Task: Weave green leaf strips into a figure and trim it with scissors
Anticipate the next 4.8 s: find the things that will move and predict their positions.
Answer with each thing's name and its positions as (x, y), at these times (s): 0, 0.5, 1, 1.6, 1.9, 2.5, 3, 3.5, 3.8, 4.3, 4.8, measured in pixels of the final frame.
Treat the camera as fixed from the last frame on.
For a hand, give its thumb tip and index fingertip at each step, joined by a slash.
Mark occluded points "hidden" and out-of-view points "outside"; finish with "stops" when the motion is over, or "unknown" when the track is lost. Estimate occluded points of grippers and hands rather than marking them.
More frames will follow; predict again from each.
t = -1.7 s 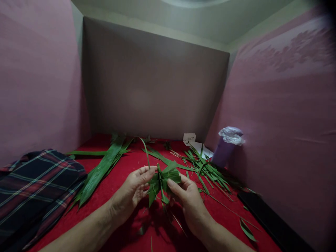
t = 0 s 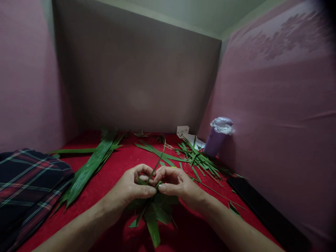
woven green leaf figure: (153, 203) (154, 204) (154, 203) (153, 203) (152, 195) (136, 167) (124, 155) (114, 147) (116, 147) (124, 151) (125, 152)
red and yellow handled scissors: (161, 176) (161, 176) (161, 176) (161, 176) (161, 176) (161, 176) (161, 173) (158, 173) (156, 180) stops
left hand: (157, 191)/(154, 177) (158, 191)/(155, 175) (157, 190)/(154, 175) (157, 190)/(154, 175) (154, 181)/(149, 170) (135, 159)/(129, 154) (121, 151)/(115, 147) (110, 143)/(103, 141) (112, 141)/(104, 140) (121, 145)/(114, 143) (122, 146)/(116, 143)
right hand: (160, 189)/(157, 184) (161, 188)/(160, 183) (161, 188)/(160, 183) (160, 187)/(160, 183) (165, 167)/(160, 168) (169, 175)/(167, 177) (175, 181)/(167, 177) (162, 196)/(154, 170) (158, 207)/(154, 182) (155, 197)/(153, 183) (153, 196)/(153, 183)

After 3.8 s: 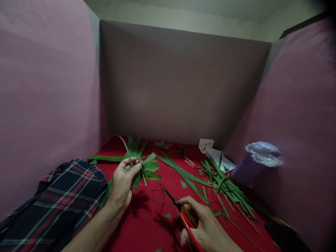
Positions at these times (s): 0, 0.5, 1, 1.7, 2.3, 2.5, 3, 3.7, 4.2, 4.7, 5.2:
woven green leaf figure: (145, 169) (152, 174) (153, 176) (154, 177) (153, 176) (153, 177) stops
left hand: (142, 164)/(135, 160) (150, 169)/(143, 164) (151, 170)/(145, 164) (152, 171)/(145, 165) (152, 170)/(145, 165) (151, 171)/(145, 165) (153, 173)/(146, 167) stops
right hand: (183, 243)/(179, 212) (180, 232)/(178, 213) (180, 233)/(178, 213) (178, 230)/(178, 216) (183, 238)/(179, 214) (186, 238)/(180, 215) (182, 234)/(180, 213) (181, 235)/(179, 211) (180, 240)/(178, 212) (180, 233)/(177, 213) (176, 238)/(177, 211)

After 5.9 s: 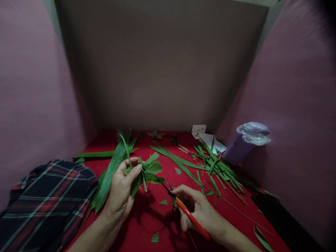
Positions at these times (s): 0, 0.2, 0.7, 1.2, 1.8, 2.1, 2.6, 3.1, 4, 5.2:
right hand: (176, 223)/(173, 198) (177, 222)/(174, 199) (177, 226)/(172, 198) (176, 218)/(175, 200) (175, 216)/(175, 199) (174, 218)/(172, 204) (173, 216)/(172, 203) (175, 224)/(173, 201) (175, 212)/(174, 202) (171, 226)/(173, 204)

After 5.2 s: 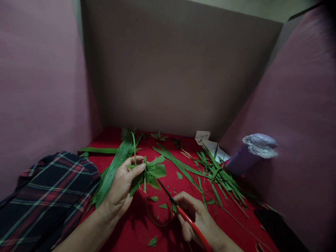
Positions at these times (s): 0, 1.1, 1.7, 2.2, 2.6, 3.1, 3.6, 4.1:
woven green leaf figure: (149, 172) (153, 176) stops
left hand: (147, 164)/(142, 159) (153, 168)/(147, 162) stops
right hand: (172, 231)/(174, 208) (180, 234)/(176, 210) (181, 230)/(175, 208) (187, 228)/(175, 208) (183, 229)/(175, 208) (186, 227)/(177, 208) (178, 227)/(177, 206) (177, 225)/(178, 207)

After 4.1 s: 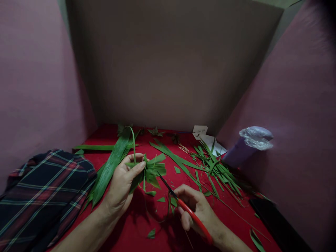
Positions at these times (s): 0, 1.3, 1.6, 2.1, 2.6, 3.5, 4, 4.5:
right hand: (174, 218)/(175, 200) (179, 228)/(173, 203) (176, 225)/(174, 203) (176, 224)/(174, 202) (171, 217)/(174, 201) (179, 223)/(173, 201) (174, 219)/(173, 203) (174, 215)/(172, 205)

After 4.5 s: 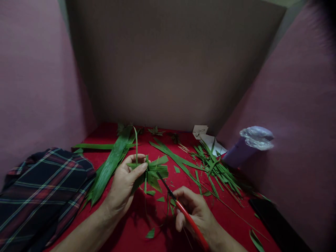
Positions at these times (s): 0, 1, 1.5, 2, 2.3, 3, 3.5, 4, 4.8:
woven green leaf figure: (150, 172) (150, 171) (150, 171) (148, 170) (145, 168) (152, 177) (159, 188) (165, 196) (165, 195)
red and yellow handled scissors: (177, 204) (178, 204) (178, 205) (177, 203) (176, 204) (193, 182) (192, 184) (192, 187) (192, 189)
left hand: (149, 164)/(144, 158) (149, 163)/(144, 157) (148, 163)/(144, 157) (148, 162)/(142, 156) (145, 159)/(139, 153) (152, 168)/(147, 162) (160, 177)/(157, 171) (166, 183)/(163, 178) (166, 188)/(163, 177)
right hand: (173, 215)/(172, 205) (173, 214)/(173, 206) (170, 212)/(173, 205) (172, 219)/(173, 203) (168, 225)/(173, 205) (194, 184)/(189, 173) (191, 181)/(188, 177) (181, 189)/(186, 178) (181, 191)/(186, 179)

